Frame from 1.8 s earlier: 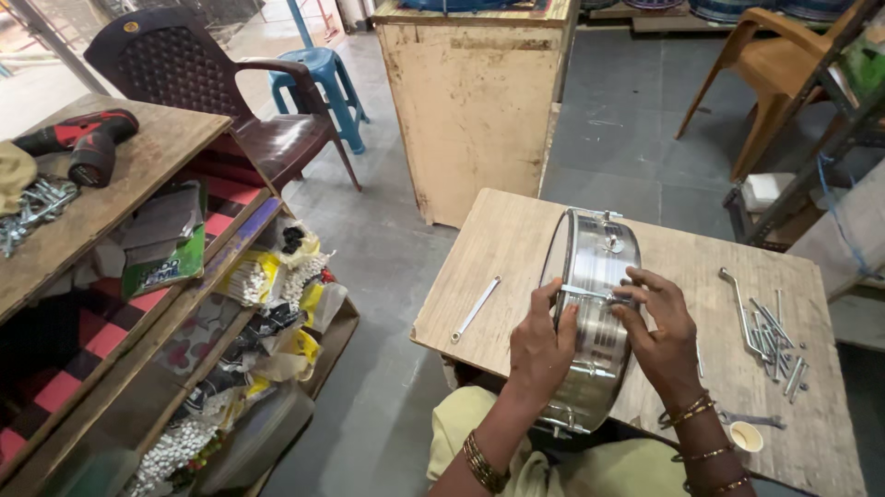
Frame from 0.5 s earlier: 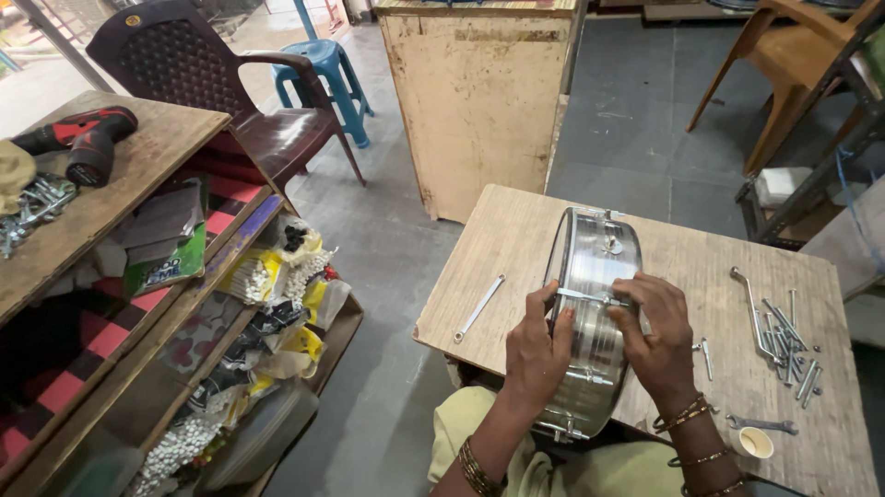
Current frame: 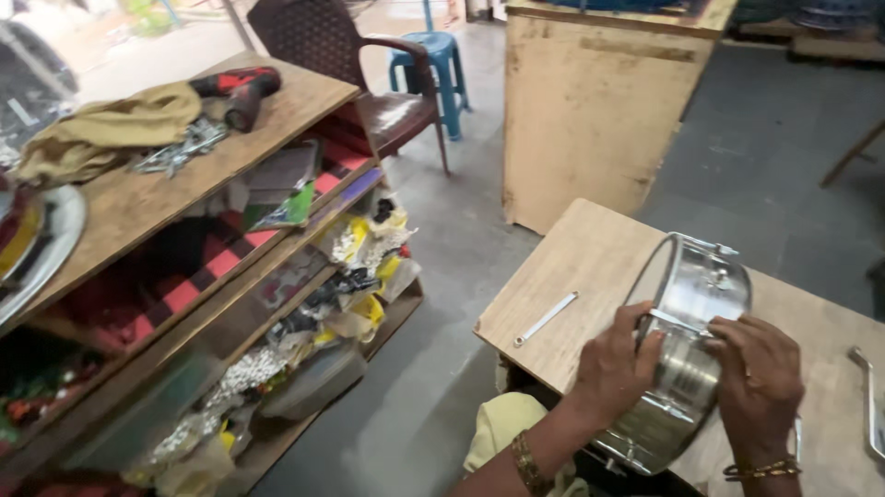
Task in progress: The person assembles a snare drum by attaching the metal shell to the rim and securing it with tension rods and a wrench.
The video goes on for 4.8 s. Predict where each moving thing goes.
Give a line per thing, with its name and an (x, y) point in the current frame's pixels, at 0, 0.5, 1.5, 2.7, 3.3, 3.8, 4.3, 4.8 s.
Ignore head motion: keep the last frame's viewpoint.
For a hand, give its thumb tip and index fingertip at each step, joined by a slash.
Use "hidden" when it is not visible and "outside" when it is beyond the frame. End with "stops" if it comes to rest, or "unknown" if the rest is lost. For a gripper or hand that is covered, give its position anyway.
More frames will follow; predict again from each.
hooked metal tension rod: hidden hidden (819, 473) hidden hidden (847, 350) (684, 285) (672, 304)
left hand: (658, 333)/(645, 304) (645, 339)/(633, 309) (658, 340)/(646, 298) (649, 349)/(648, 316) (642, 345)/(641, 313) (653, 341)/(656, 307) (649, 349)/(652, 318) (645, 351)/(645, 315)
right hand: (712, 340)/(712, 334) (700, 343)/(701, 336) (679, 413)/(680, 399) (759, 481)/(762, 479) (769, 467)/(768, 462) (830, 366)/(879, 345) (689, 319)/(678, 252) (678, 328)/(675, 269)

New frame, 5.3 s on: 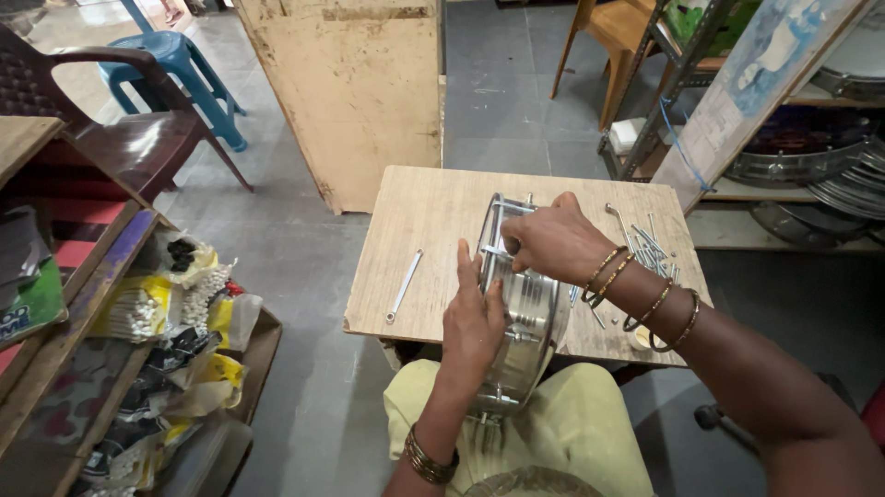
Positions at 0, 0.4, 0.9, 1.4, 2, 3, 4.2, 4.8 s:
hooked metal tension rod: (495, 253) (506, 258) (482, 259) (486, 243) (513, 239) (511, 262) (499, 270) (503, 272)
small paper cup: (646, 337) (646, 337) (646, 337) (643, 352) hidden (688, 338) stops
small metal nut: (614, 322) (614, 322) (614, 322) (614, 322) (614, 322) (580, 272) (534, 270) (535, 273)
left hand: (495, 281)/(462, 240) (490, 284)/(471, 247) (466, 291)/(441, 258) (453, 275)/(434, 244) (475, 267)/(460, 237) (489, 285)/(470, 251) (480, 296)/(459, 264) (485, 298)/(464, 263)
right hand: (516, 271)/(517, 255) (544, 254)/(538, 243) (649, 318)/(652, 312) (628, 365)/(648, 340) (640, 340)/(656, 322) (583, 279)/(581, 263) (539, 273)/(533, 263) (545, 270)/(538, 267)

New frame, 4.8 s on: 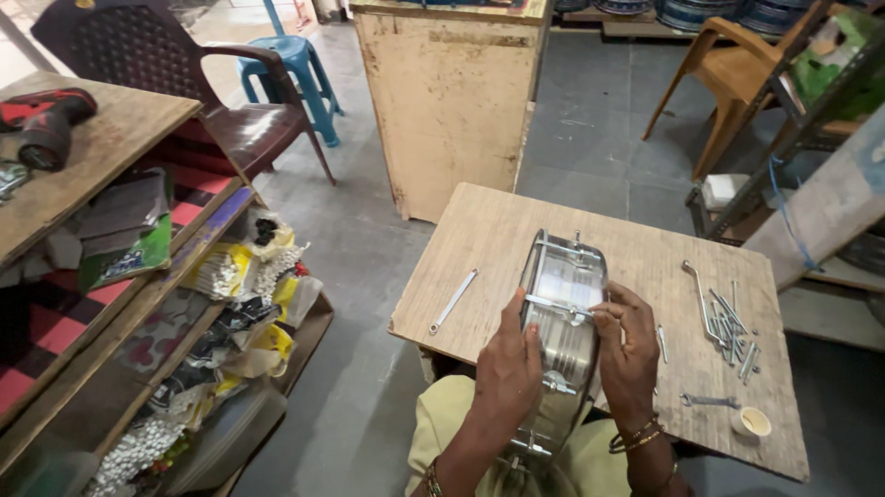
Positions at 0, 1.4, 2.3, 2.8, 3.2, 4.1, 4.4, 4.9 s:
right hand: (599, 313)/(593, 309) (579, 308)/(584, 299) (580, 310)/(581, 303) (578, 317)/(585, 306) (578, 319)/(585, 308) (585, 320)/(592, 310) stops

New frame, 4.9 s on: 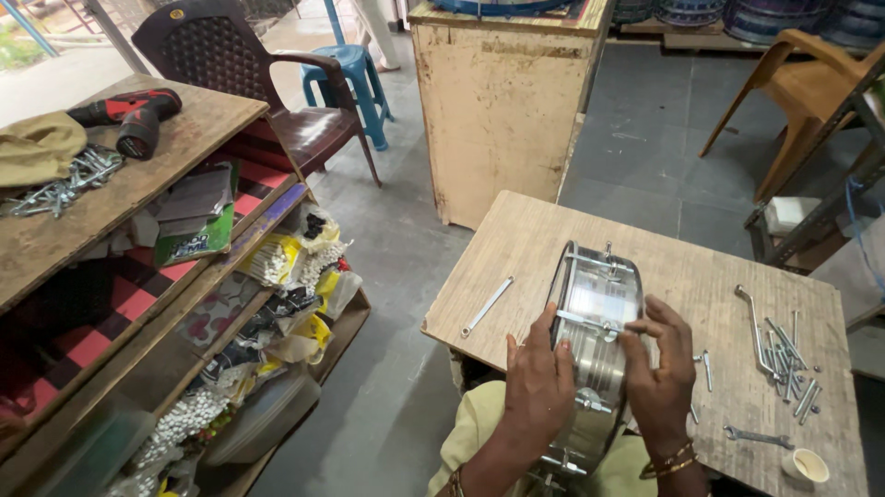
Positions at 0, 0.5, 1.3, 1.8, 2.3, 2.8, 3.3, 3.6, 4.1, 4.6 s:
hooked metal tension rod: (585, 320) (592, 326) (597, 337) (595, 333) stops
small metal nut: (619, 329) (628, 335) (630, 349) (625, 342) (625, 338) (626, 337) (626, 343) (623, 338) (618, 336) (626, 339)
left hand: (566, 345)/(550, 304) (569, 350)/(554, 310) (575, 361)/(562, 319) (572, 357)/(562, 316) stops
right hand: (627, 335)/(631, 327) (639, 311)/(667, 280) (633, 319)/(666, 286) (630, 342)/(634, 333) (627, 343)/(630, 335) (636, 326)/(655, 299) (634, 334)/(650, 309) (632, 338)/(629, 336) (629, 339)/(625, 333) (619, 351)/(629, 336)

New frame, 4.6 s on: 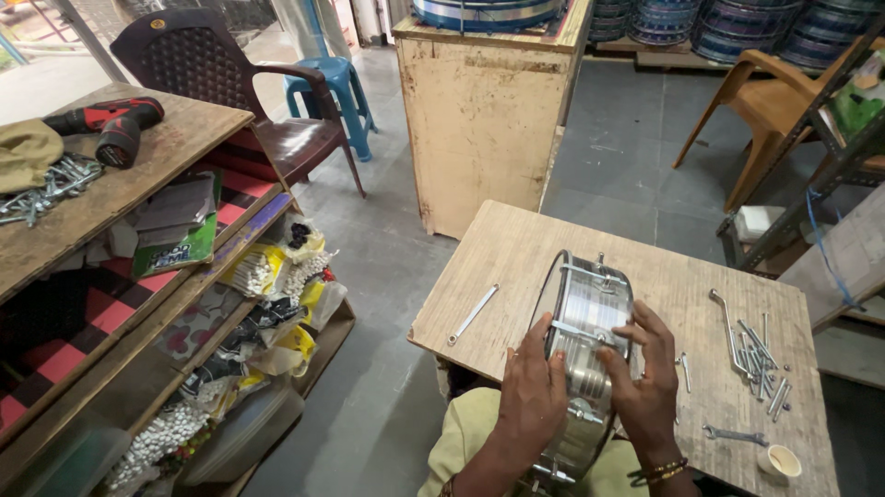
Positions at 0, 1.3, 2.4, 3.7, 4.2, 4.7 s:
hooked metal tension rod: (579, 333) (589, 335) (583, 325) (570, 334) (562, 361) (556, 368)
small metal nut: (610, 340) (616, 343) (610, 332) (594, 342) (576, 365) (565, 370)
left hand: (556, 356)/(545, 314) (566, 354)/(554, 313) (564, 349)/(550, 311) (549, 354)/(538, 321) (563, 303)/(553, 271) (543, 304)/(544, 279)
right hand: (604, 351)/(613, 336) (615, 351)/(620, 336) (611, 339)/(614, 327) (598, 346)/(598, 334) (584, 369)/(584, 355) (580, 432)/(563, 430)

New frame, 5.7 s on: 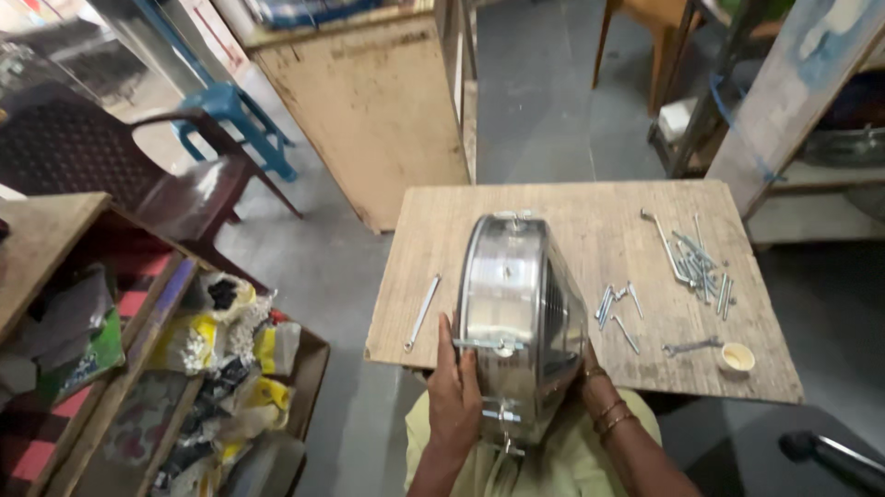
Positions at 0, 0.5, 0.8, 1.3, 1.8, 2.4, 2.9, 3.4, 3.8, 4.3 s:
hooked metal tension rod: (498, 416) (509, 384) (519, 390) (522, 410) (523, 431) (518, 451) (515, 455) hidden hidden hidden
left hand: (467, 352)/(439, 313) (479, 323)/(455, 285) (493, 325)/(466, 285) (497, 346)/(472, 302) (500, 366)/(476, 319) (494, 391)/(475, 340) (493, 397)/(472, 344) (471, 347)/(459, 313) (466, 358)/(460, 326) (476, 369)/(472, 337)
right hand: (576, 324)/(555, 323) (531, 334)/(533, 315) (532, 325)/(537, 311) (542, 344)/(546, 334) (548, 358)/(550, 348) (541, 395)/(549, 382) (540, 392)/(542, 384) (569, 427)/(571, 410) (643, 341)/(641, 334) (634, 339)/(633, 335)

